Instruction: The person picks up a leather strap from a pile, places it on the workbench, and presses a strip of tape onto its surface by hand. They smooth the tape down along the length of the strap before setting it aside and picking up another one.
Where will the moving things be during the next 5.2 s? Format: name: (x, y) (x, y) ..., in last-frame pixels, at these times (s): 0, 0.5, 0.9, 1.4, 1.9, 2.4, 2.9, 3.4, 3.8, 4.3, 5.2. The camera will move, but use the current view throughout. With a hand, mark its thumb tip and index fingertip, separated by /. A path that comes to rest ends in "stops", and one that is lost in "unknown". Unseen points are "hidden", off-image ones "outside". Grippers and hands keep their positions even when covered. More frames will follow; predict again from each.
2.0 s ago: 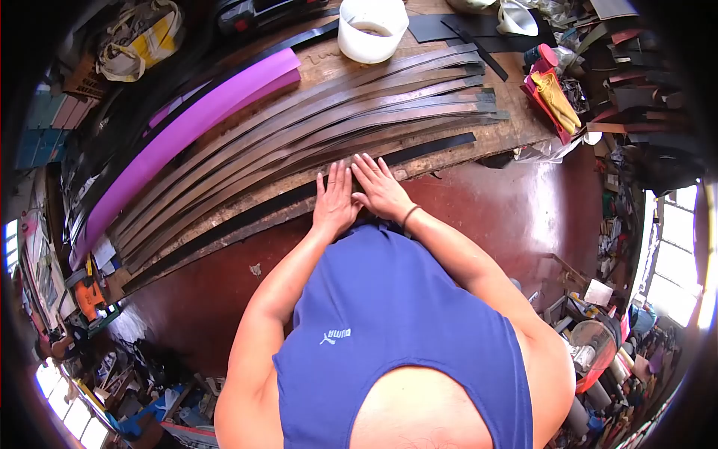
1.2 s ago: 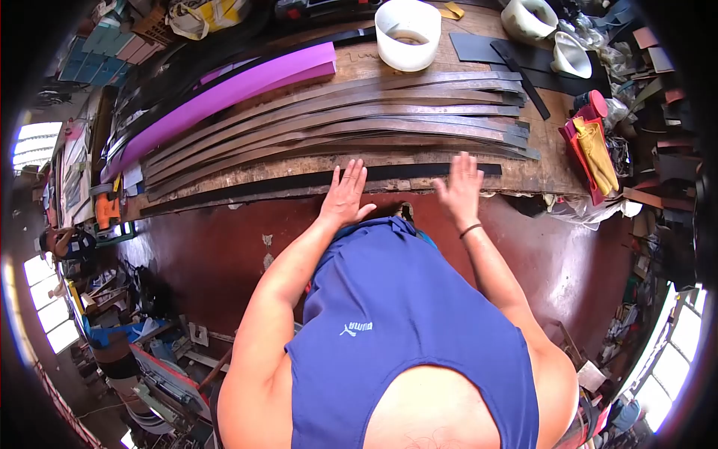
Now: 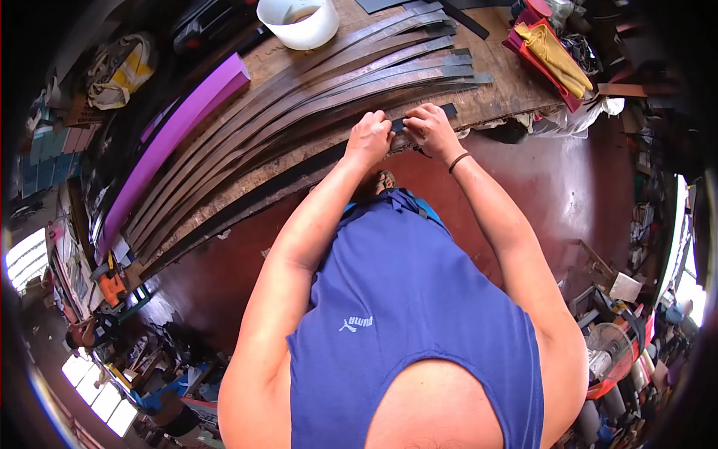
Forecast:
left hand: (393, 133)/(386, 131) (388, 128)/(384, 128) (388, 125)/(384, 123) (388, 127)/(387, 125) (391, 145)/(394, 133) (389, 151)/(389, 147) (391, 183)/(392, 158) (347, 165)/(341, 147) (344, 167)/(338, 148) (344, 169)/(339, 149) (326, 143)/(325, 141)
right hand: (407, 130)/(407, 125) (401, 135)/(408, 122) (400, 128)/(406, 123) (398, 122)/(406, 124) (398, 122)/(407, 125) (397, 122)/(407, 125) (401, 127)/(403, 123) (370, 159)/(370, 126) (403, 150)/(416, 117) (415, 145)/(428, 115) (395, 162)/(401, 136)

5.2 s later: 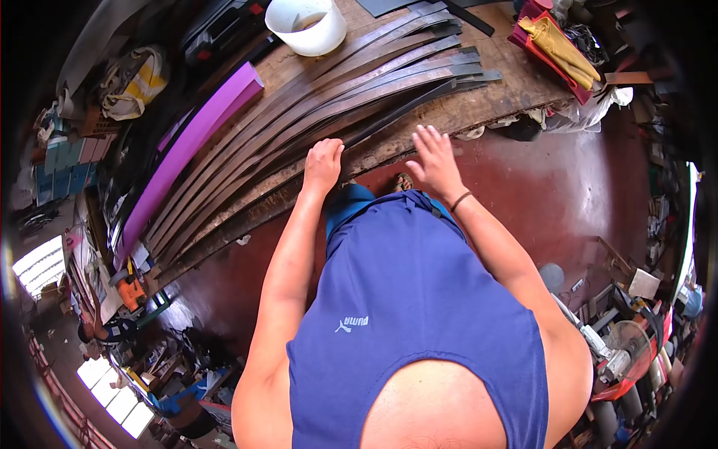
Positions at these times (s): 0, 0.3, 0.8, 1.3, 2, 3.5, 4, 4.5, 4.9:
black-faced leather strap: (296, 171) (296, 173) (299, 185) (304, 182) (289, 188) (280, 214) (290, 216) (293, 214) (281, 224)
left hand: (342, 146)/(340, 144) (341, 147)/(340, 144) (349, 167)/(346, 157) (365, 178)/(350, 151) (355, 182)/(322, 157) (168, 269)/(159, 276) (242, 236)/(226, 220) (234, 234)/(225, 226) (206, 251)/(203, 236)
right hand: (410, 163)/(415, 136) (404, 191)/(402, 178) (390, 165)/(392, 129) (363, 183)/(360, 149) (367, 169)/(365, 134) (378, 183)/(365, 138) (348, 164)/(346, 161) (337, 185)/(321, 166) (340, 171)/(329, 154)

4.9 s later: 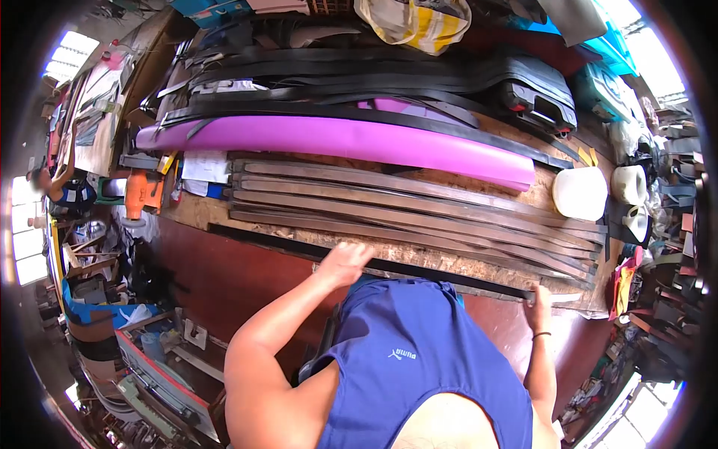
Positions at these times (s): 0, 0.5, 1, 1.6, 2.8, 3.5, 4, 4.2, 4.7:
black-faced leather strap: (393, 267) (372, 153) (382, 134) (374, 102) stops
brown leather strap: hidden hidden hidden hidden hidden (483, 245) (513, 243) (519, 257) (485, 288)
left hand: (358, 269)/(370, 252) (188, 130)/(189, 104) (214, 110)/(218, 100) (358, 228)/(357, 218) (357, 238)/(358, 222) (403, 244)/(398, 211) (393, 210)/(400, 196) (345, 207)/(350, 190) (293, 240)/(296, 221)
right hand: (526, 302)/(532, 290) (603, 206)/(606, 184) (549, 160)/(544, 137) (442, 267)/(443, 248) (462, 251)/(474, 237) (494, 258)/(498, 249) (557, 261)/(558, 254) (598, 271)/(597, 263) (588, 300)/(594, 289)

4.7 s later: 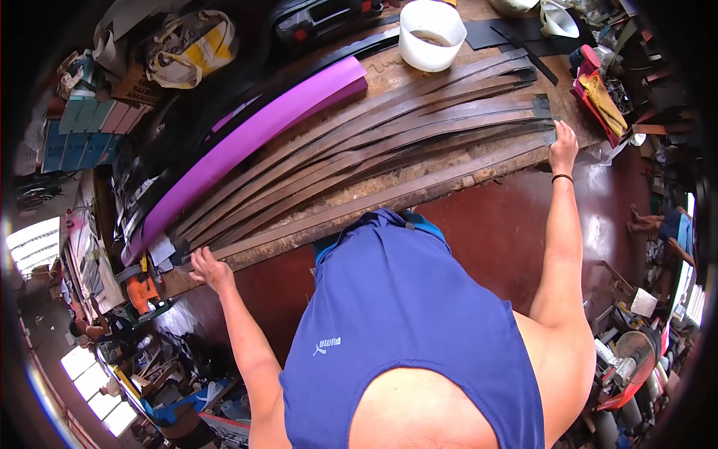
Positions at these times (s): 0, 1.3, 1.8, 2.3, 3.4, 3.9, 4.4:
brown leather strap: (365, 202) (314, 222) (316, 227) (326, 222) (271, 249) stops
long black tape strip: hidden hidden hidden hidden hidden (178, 138) (178, 109)
left hand: (212, 261)/(206, 247) (208, 278)/(192, 266) (228, 261)/(213, 263) (271, 233)/(248, 231) (174, 216)/(168, 216) (164, 166)/(158, 161) (147, 164)/(143, 160)
right hand: (557, 137)/(555, 119) (464, 164)/(484, 151) (480, 161)/(495, 148) (379, 131)/(370, 112) (255, 192)/(244, 180) (245, 182)/(239, 172) (230, 166)/(223, 156)

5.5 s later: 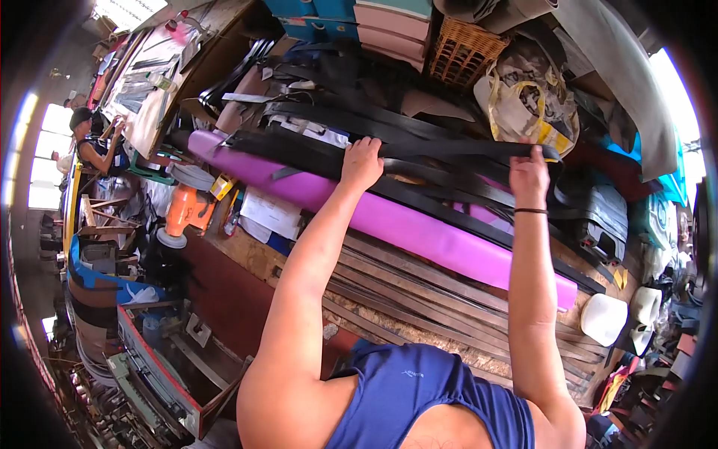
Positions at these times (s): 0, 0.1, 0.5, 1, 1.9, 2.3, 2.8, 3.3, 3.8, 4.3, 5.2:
long black tape strip: (477, 147) (488, 147) (577, 151) (506, 373) (483, 372) (431, 392) (448, 388) (477, 374) (473, 373) (443, 365) (364, 343)
left hand: (379, 158)/(377, 147) (378, 157)/(375, 146) (391, 116)/(397, 98) (285, 266)/(311, 253) (274, 303)/(272, 288) (219, 367)/(248, 376) (246, 426)/(266, 398) (238, 311)/(242, 314) (252, 288)/(250, 284) (242, 271)/(241, 267) (277, 277)/(268, 268)
right hand: (537, 146)/(532, 140) (572, 150)/(566, 143) unknown

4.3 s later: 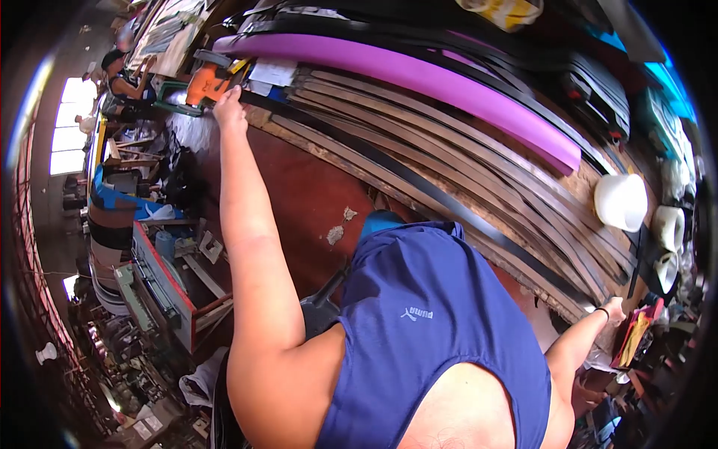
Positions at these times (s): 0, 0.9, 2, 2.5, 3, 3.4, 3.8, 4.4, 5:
long black tape strip: (421, 184) (332, 141) (332, 146) (330, 146) (335, 148) (337, 148) (341, 151) (316, 140) (288, 130)
left hand: (237, 87)/(238, 88) (271, 119)/(265, 112) (263, 122)/(254, 129) (264, 122)/(254, 129) (264, 122)/(255, 129) (263, 121)/(253, 128) (264, 122)/(255, 129) (265, 123)/(255, 130) (274, 124)/(255, 119)
right hand: (620, 297)/(621, 308) (284, 107)/(285, 104) (288, 128)/(289, 125) (288, 126)/(288, 124) (291, 127)/(291, 124) (291, 127)/(294, 125) (292, 128)/(294, 125) (287, 126)/(289, 123) (286, 124)/(289, 122)

